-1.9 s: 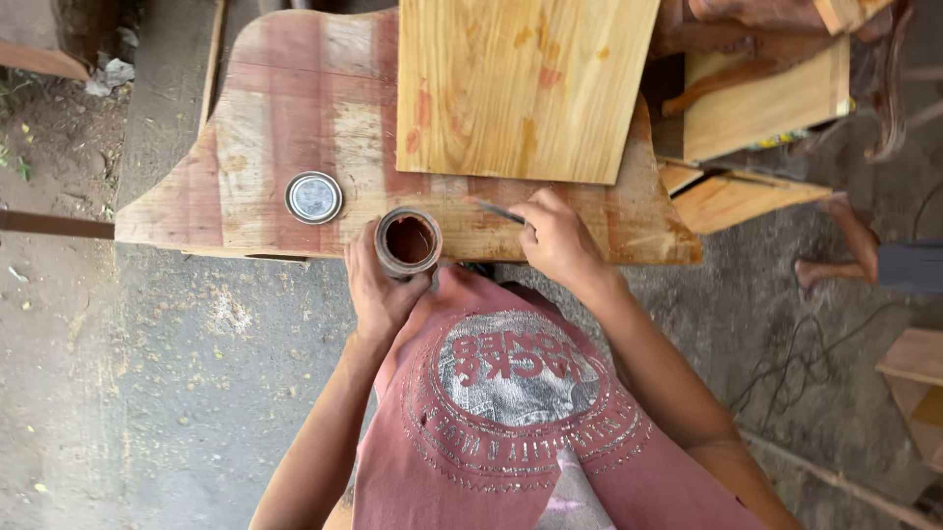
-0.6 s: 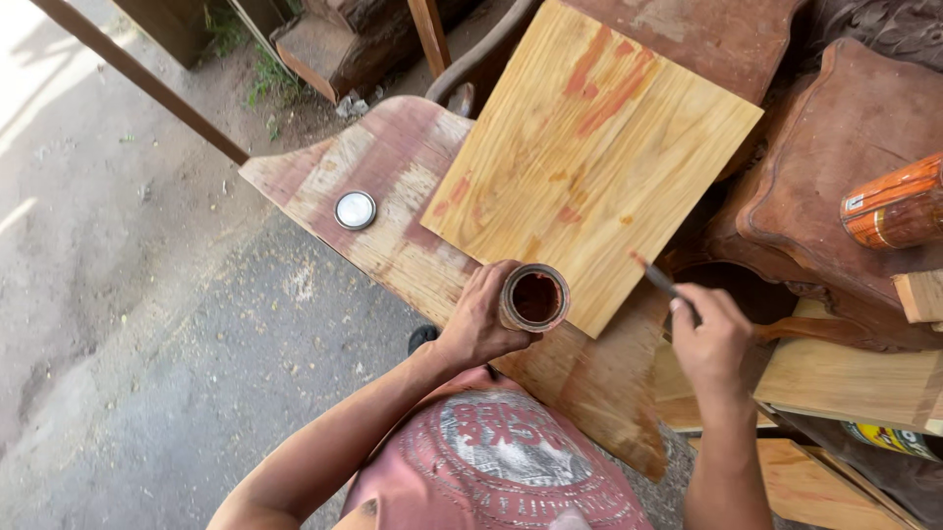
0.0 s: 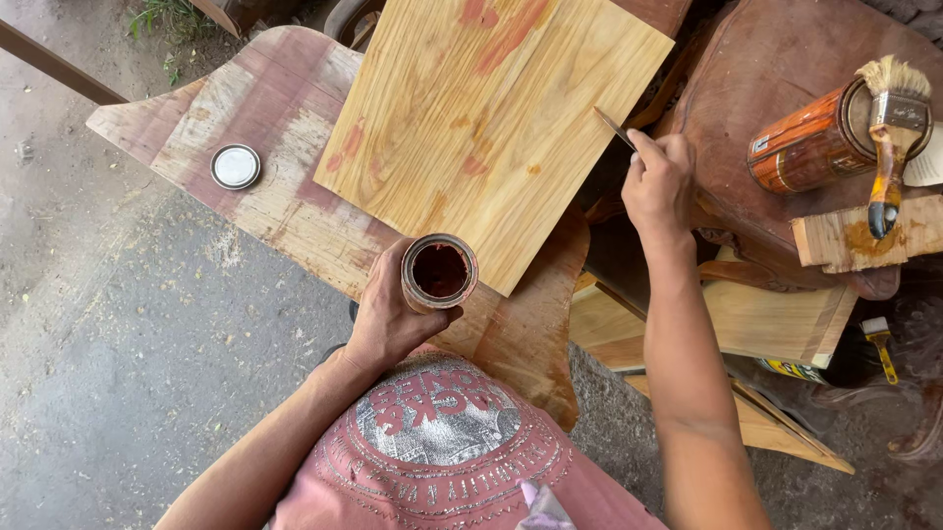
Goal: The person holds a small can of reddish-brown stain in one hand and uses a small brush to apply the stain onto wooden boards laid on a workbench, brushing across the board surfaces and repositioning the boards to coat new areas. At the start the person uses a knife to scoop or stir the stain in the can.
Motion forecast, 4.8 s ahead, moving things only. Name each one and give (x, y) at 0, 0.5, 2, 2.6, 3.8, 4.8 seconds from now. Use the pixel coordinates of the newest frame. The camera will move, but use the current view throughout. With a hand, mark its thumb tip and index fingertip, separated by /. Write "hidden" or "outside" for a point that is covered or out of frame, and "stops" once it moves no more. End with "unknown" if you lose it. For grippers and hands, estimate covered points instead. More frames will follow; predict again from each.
small open can of reddish-brown stain: (439, 272) (448, 257) (452, 253) (472, 237) (465, 252) (460, 256)
small metal knife: (619, 131) (624, 127) (545, 243) (489, 241) (574, 216) (546, 243)
left hand: (454, 313)/(418, 241) (459, 292)/(431, 231) (461, 285)/(440, 230) (474, 273)/(456, 215) (467, 287)/(450, 224) (462, 290)/(446, 231)
right hand: (638, 154)/(633, 132) (648, 151)/(638, 132) (573, 248)/(566, 243) (530, 239)/(513, 230) (605, 239)/(591, 220) (572, 257)/(555, 242)

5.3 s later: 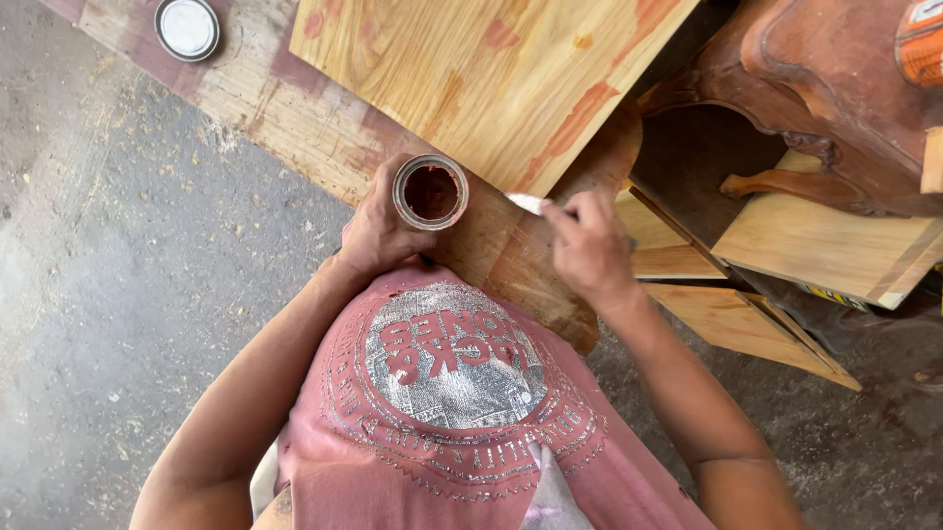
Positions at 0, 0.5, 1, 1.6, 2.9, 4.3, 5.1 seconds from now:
small metal knife: (533, 205) (568, 166) (538, 194) (555, 198) (623, 84) outside outside
right hand: (565, 211)/(547, 194) (581, 206)/(565, 184) (565, 208)/(550, 191) (577, 228)/(561, 210) (633, 133)/(615, 112) outside outside

